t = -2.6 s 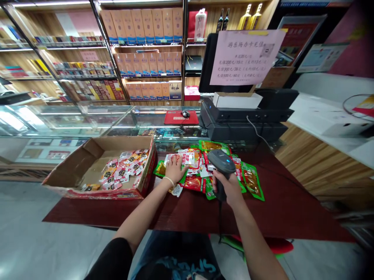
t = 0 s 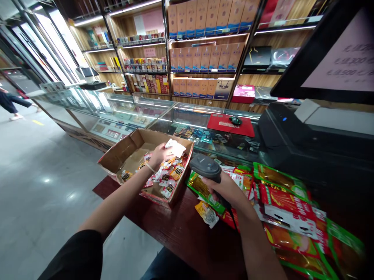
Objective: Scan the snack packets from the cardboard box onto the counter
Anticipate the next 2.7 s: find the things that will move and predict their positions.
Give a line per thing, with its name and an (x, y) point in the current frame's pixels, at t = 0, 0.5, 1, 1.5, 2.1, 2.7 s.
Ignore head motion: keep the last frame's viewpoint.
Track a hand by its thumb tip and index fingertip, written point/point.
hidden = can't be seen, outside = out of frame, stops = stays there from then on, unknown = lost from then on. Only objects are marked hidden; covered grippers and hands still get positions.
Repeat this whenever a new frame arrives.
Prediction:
black handheld barcode scanner: (206, 169) (258, 162) (290, 166) (258, 163) (213, 164) (220, 164)
small white and pink snack packet: (175, 148) (191, 150) (217, 188) (211, 186) stops
left hand: (176, 148)/(173, 146) (195, 154)/(189, 152) (219, 195)/(229, 189) (199, 164)/(203, 162) (174, 164)/(175, 161) (179, 176)/(181, 167)
right hand: (202, 179)/(205, 176) (249, 172)/(251, 174) (278, 173)/(277, 181) (247, 171)/(248, 175) (205, 173)/(211, 179) (211, 173)/(217, 181)

